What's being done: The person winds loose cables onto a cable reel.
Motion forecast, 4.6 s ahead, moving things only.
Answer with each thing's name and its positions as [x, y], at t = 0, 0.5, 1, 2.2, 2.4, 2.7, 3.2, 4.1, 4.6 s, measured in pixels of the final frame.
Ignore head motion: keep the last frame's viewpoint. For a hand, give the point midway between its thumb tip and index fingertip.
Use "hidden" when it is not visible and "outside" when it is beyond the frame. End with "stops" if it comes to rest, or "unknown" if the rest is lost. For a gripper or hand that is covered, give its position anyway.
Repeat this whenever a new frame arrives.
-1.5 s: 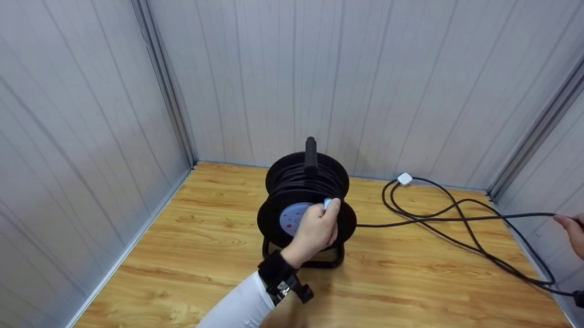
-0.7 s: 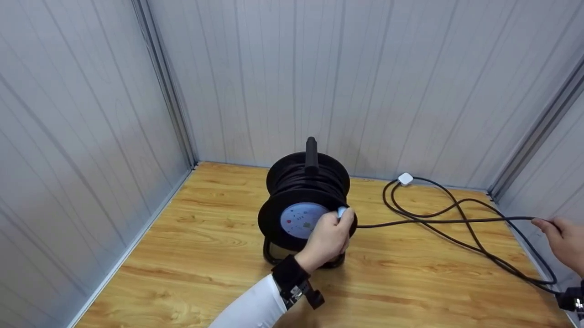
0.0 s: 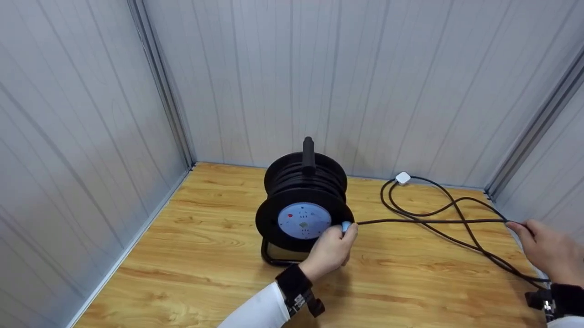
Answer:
left hand: [349, 235] [340, 246] [331, 252] [303, 257] [298, 257] [293, 257] [286, 253] [279, 250] [275, 247]
right hand: [512, 231] [490, 233] [476, 233] [443, 238] [438, 239] [432, 239] [425, 238] [423, 239] [430, 238]

